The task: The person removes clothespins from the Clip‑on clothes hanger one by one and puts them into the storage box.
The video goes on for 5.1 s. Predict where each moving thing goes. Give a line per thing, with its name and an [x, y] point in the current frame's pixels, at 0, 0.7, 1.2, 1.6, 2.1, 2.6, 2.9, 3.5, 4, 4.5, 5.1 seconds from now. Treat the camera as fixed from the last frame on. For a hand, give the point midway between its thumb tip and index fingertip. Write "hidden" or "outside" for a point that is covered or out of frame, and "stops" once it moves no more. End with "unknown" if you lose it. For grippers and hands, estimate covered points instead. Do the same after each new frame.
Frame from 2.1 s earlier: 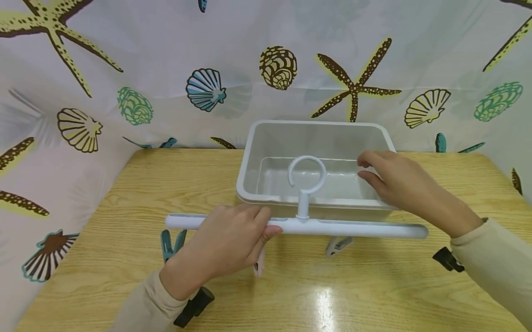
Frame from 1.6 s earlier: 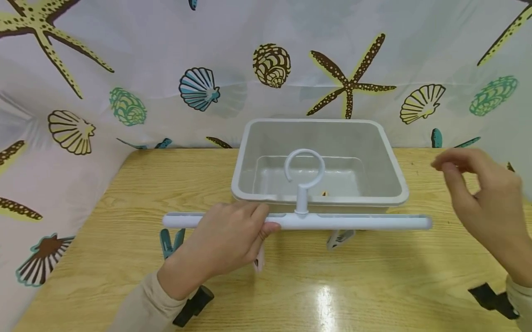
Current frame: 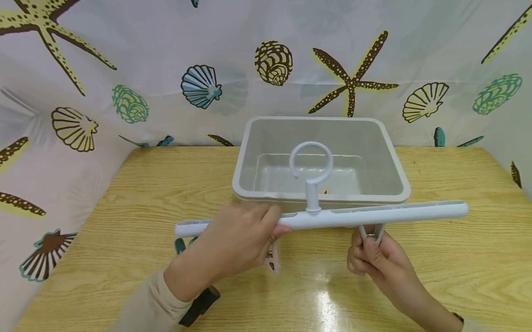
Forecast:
light gray clothespin: [372, 237] [378, 231] [373, 230] [375, 239] [370, 246] [374, 237] [382, 228] [389, 214] [390, 207] [387, 199] [392, 186]
pink clothespin: [273, 258] [270, 266] [269, 256] [266, 250] [266, 250] [264, 251] [266, 253] [268, 256] [268, 257] [267, 258] [267, 262]
right hand: [338, 236] [355, 218] [349, 221] [353, 234] [355, 240] [364, 233] [369, 225] [373, 213] [375, 206] [373, 200] [370, 186]

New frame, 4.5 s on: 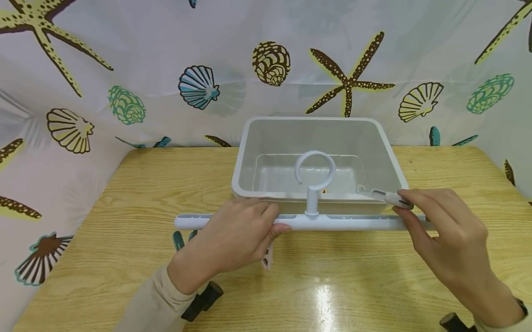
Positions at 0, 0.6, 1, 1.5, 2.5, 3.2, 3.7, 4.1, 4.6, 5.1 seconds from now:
light gray clothespin: [387, 196] [396, 186] [382, 177] [375, 172] [365, 162] [364, 157] [324, 185] stops
right hand: [372, 199] [368, 185] [361, 181] [357, 176] [347, 167] [346, 161] [347, 146] [344, 167] [332, 199] [333, 215]

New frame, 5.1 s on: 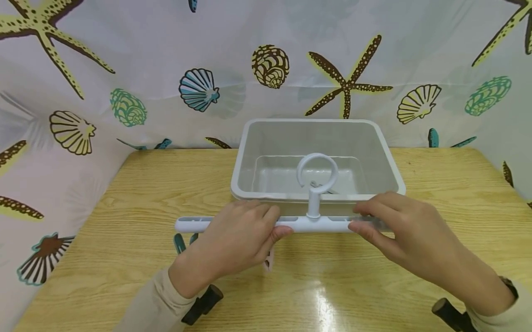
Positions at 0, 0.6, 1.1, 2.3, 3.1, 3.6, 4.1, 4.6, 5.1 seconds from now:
pale blue clip-on clothes hanger: [313, 224] [320, 225] [324, 226] [337, 227] [335, 232] [337, 236] [340, 241] [341, 244] [336, 241]
pink clothespin: [269, 260] [275, 259] [276, 259] [285, 255] [274, 253] [266, 248] [263, 242] [271, 239] [274, 236]
light turquoise clothespin: hidden hidden hidden [243, 249] [241, 252] [237, 252] [234, 255] [233, 251] [228, 247]
left hand: [265, 225] [271, 223] [274, 221] [279, 256] [262, 244] [254, 241] [251, 243] [250, 244] [250, 239]
right hand: [330, 216] [329, 224] [337, 229] [347, 231] [344, 233] [344, 236] [348, 238] [347, 239] [342, 235]

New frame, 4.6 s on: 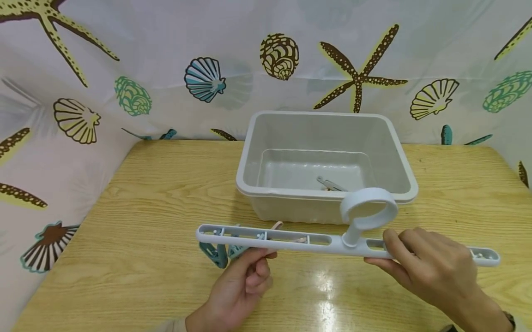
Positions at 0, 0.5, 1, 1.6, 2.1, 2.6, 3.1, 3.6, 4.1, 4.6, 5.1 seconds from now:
pale blue clip-on clothes hanger: [348, 245] [344, 242] [346, 239] [354, 230] [357, 228] [357, 228] [356, 226] [354, 228] [351, 232] [350, 233] [345, 235]
pink clothespin: [275, 237] [278, 234] [276, 250] [259, 249] [263, 245] [267, 252] [273, 281] [270, 271] [263, 258] [255, 243] [253, 218]
light turquoise clothespin: [236, 248] [232, 244] [231, 244] [236, 232] [249, 232] [256, 233] [262, 236] [263, 238] [265, 242] [262, 244] [261, 250]
left hand: [254, 241] [254, 236] [256, 241] [243, 236] [244, 238] [253, 244] [259, 267] [253, 257] [245, 248] [236, 235] [234, 212]
right hand: [355, 241] [350, 236] [352, 232] [360, 229] [363, 229] [363, 226] [360, 225] [358, 227] [355, 229] [353, 231] [352, 232]

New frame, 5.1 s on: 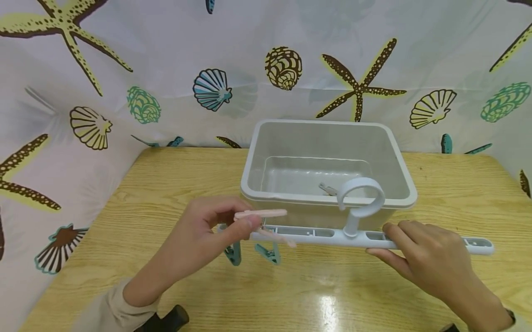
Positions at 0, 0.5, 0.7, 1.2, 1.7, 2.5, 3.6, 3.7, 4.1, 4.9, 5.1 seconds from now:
pink clothespin: [263, 223] [273, 203] [276, 197] [276, 177] [269, 173] [272, 170] [278, 170] [280, 169] [287, 182] stops
left hand: [245, 217] [251, 201] [254, 195] [256, 180] [255, 171] [259, 168] [266, 169] [268, 168] [265, 160] [235, 218] [246, 247]

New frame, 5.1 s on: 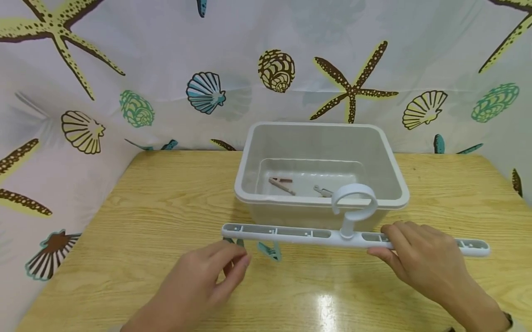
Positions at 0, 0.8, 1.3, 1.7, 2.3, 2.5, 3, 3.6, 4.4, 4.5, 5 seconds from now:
pale blue clip-on clothes hanger: [347, 238] [345, 235] [348, 232] [351, 238] [348, 240] [345, 239] [352, 245] [349, 247] [358, 242] stops
light turquoise clothespin: [269, 251] [265, 248] [259, 251] [253, 257] [253, 257] [246, 249] [241, 244] [235, 251] [246, 261] [250, 269] [262, 298]
left hand: [239, 250] [263, 248] [254, 250] [243, 258] [247, 257] [244, 245] [236, 239] [225, 235] [235, 249] [239, 254] [244, 280]

